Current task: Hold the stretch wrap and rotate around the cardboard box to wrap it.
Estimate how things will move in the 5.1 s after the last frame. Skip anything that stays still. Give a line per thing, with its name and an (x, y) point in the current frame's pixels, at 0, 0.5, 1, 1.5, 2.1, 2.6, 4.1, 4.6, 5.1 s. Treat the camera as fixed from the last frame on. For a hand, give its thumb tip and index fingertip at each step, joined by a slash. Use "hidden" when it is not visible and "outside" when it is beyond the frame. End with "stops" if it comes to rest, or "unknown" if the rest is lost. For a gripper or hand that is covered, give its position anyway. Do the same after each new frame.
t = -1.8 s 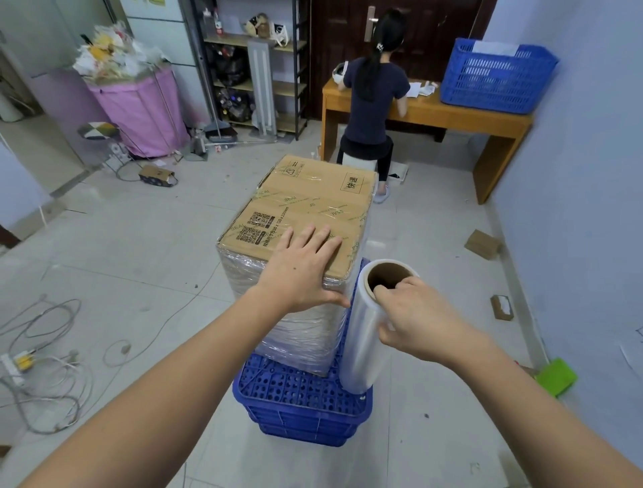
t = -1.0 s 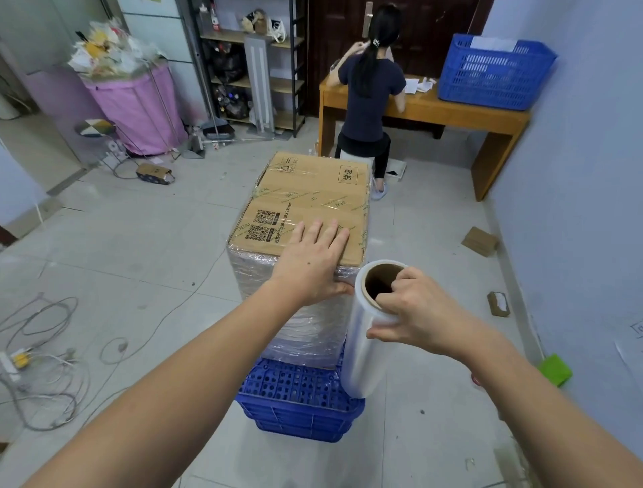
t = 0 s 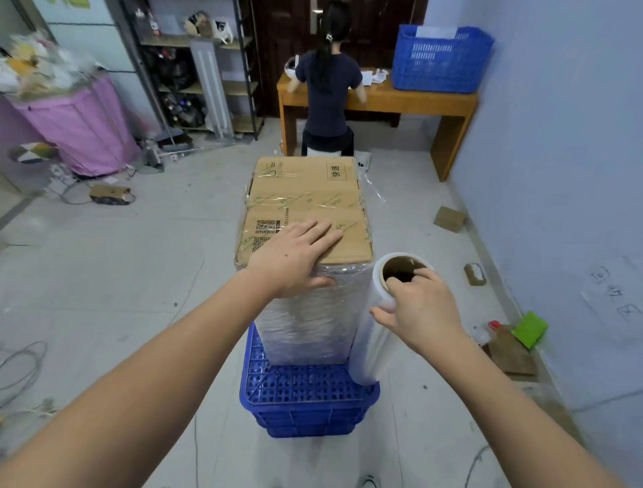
roll of clear stretch wrap: (384, 320) (373, 326) (366, 342) (367, 338) (344, 344) (340, 365) (322, 366) (301, 370) (265, 375)
left hand: (337, 280)/(341, 224) (338, 278)/(340, 225) (338, 277)/(341, 224) (338, 277)/(340, 224) (340, 274)/(342, 223) (340, 275)/(342, 224) (285, 281)/(313, 242) (291, 272)/(313, 242) (290, 270)/(313, 241)
right hand: (377, 309)/(400, 307) (366, 298)/(402, 300) (373, 350)/(403, 337) (346, 314)/(386, 313) (338, 354)/(364, 345) (332, 370)/(365, 354) (330, 349)/(352, 351) (301, 355)/(333, 366) (261, 380)/(285, 369)

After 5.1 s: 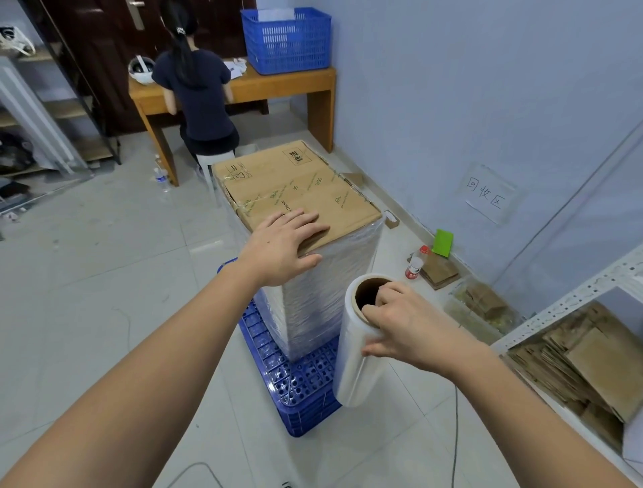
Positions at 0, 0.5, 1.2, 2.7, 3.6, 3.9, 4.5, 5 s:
roll of clear stretch wrap: (362, 340) (367, 338) (339, 348) (318, 341) (270, 363) (265, 361) (284, 365) (231, 364)
left hand: (322, 251)/(327, 219) (322, 251)/(327, 219) (322, 252)/(327, 218) (307, 274)/(325, 226) (290, 281)/(321, 227) stops
right hand: (359, 347)/(377, 325) (338, 317)/(371, 302) (330, 364)/(350, 342) (307, 327)/(330, 326) (266, 355)/(292, 360) (259, 360)/(283, 358) (275, 350)/(301, 352) (223, 366)/(250, 369)

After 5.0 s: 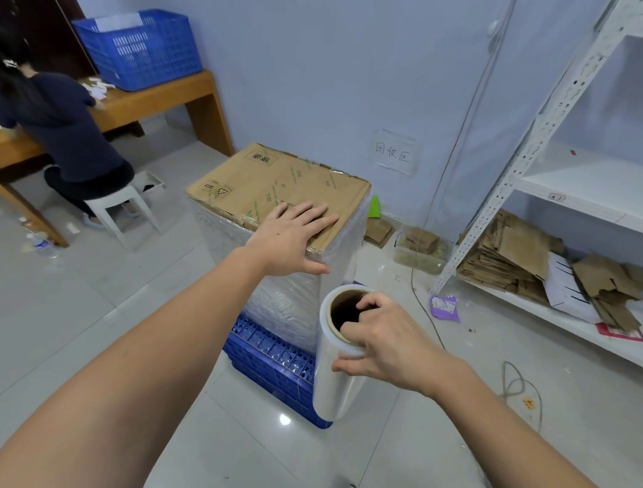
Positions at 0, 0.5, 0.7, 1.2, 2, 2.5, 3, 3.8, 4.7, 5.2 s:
roll of clear stretch wrap: (341, 354) (335, 357) (328, 356) (312, 347) (293, 347) (238, 342) (243, 341) (194, 321) (170, 280) (169, 278)
left hand: (332, 267)/(335, 211) (331, 267)/(334, 211) (331, 268)/(333, 213) (300, 268)/(328, 214) (294, 256)/(318, 211) (294, 255)/(318, 211) (296, 255)/(317, 212) (284, 257)/(319, 213) (236, 231)/(273, 200) (238, 231)/(273, 199)
right hand: (331, 361)/(364, 347) (326, 371)/(342, 350) (330, 360)/(339, 350) (307, 320)/(331, 325) (285, 343)/(310, 354) (226, 346)/(250, 343) (235, 340)/(251, 338) (188, 323)/(201, 330) (160, 288)/(172, 291) (166, 301)/(158, 279)

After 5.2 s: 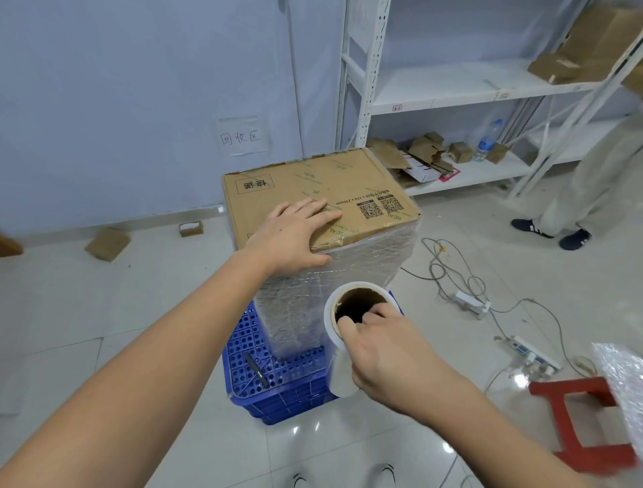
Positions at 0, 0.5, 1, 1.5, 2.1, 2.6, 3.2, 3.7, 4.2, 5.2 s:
roll of clear stretch wrap: (351, 340) (364, 338) (369, 342) (345, 345) (343, 353) (353, 350) (300, 366) (299, 368) (309, 365) (243, 345)
left hand: (333, 257)/(340, 205) (334, 256)/(340, 205) (333, 257)/(340, 207) (332, 255)/(338, 206) (337, 252)/(337, 207) (337, 251)/(338, 207) (337, 252)/(337, 207) (336, 251)/(336, 207) (336, 257)/(336, 207) (268, 271)/(305, 236)
right hand: (364, 362)/(358, 346) (342, 329)/(374, 330) (348, 340)/(378, 345) (328, 339)/(353, 335) (333, 332)/(366, 340) (340, 323)/(374, 331) (286, 377)/(310, 372) (290, 383)/(311, 371) (323, 369)/(323, 363) (242, 349)/(253, 352)

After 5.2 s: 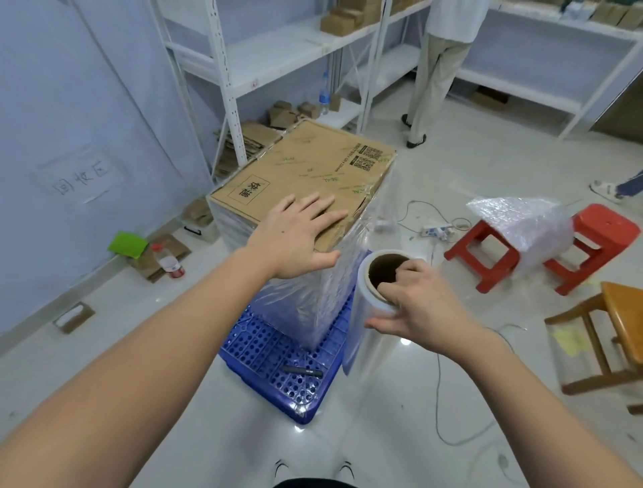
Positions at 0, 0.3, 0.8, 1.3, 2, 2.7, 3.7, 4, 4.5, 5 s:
roll of clear stretch wrap: (374, 315) (360, 329) (364, 329) (366, 323) (347, 311) (297, 360) (219, 344) (229, 354) (204, 338) (203, 310)
left hand: (341, 250)/(345, 205) (341, 249)/(346, 206) (341, 249)/(347, 204) (341, 249)/(346, 205) (305, 264)/(337, 210) (305, 264)/(334, 210) (309, 261)/(336, 209) (306, 262)/(334, 209) (302, 264)/(335, 211) (248, 231)/(295, 202)
right hand: (369, 321)/(396, 308) (364, 347)/(381, 328) (366, 348)/(377, 327) (340, 305)/(377, 307) (335, 292)/(366, 304) (299, 366)/(323, 368) (201, 360)/(233, 345) (205, 316)/(246, 343) (199, 342)/(204, 343) (207, 302)/(204, 322)

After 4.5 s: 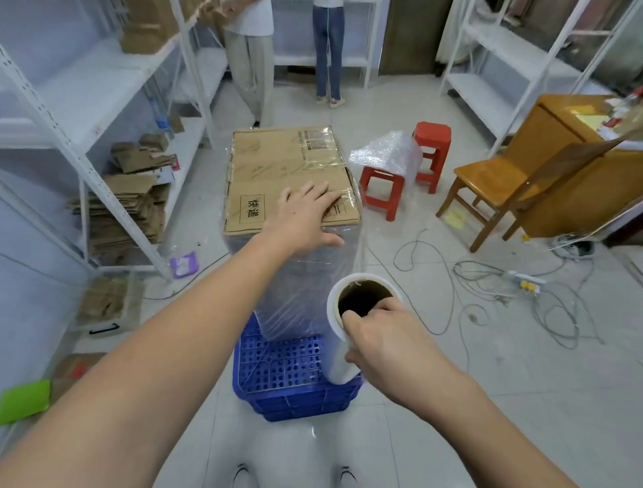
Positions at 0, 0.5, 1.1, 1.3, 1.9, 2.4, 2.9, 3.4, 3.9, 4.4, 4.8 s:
roll of clear stretch wrap: (351, 330) (316, 320) (232, 335) (230, 335) (229, 323) (202, 303) (140, 297) (152, 306) (162, 284) (156, 276) (154, 266)
left hand: (345, 242)/(339, 187) (286, 242)/(305, 197) (288, 239)/(304, 195) (286, 240)/(303, 195) (282, 229)/(298, 199) (230, 248)/(275, 208) (232, 247)/(275, 206) (228, 246)/(273, 206) (219, 226)/(276, 195) (227, 229)/(285, 193) (237, 240)/(292, 198)
right hand: (345, 339)/(359, 331) (306, 316)/(335, 323) (226, 337)/(249, 336) (219, 341)/(244, 335) (218, 314)/(236, 309) (209, 266)/(219, 285) (144, 304)/(143, 304) (146, 272)/(186, 285) (178, 247)/(189, 277) (179, 248)/(173, 277) (162, 258)/(155, 273)

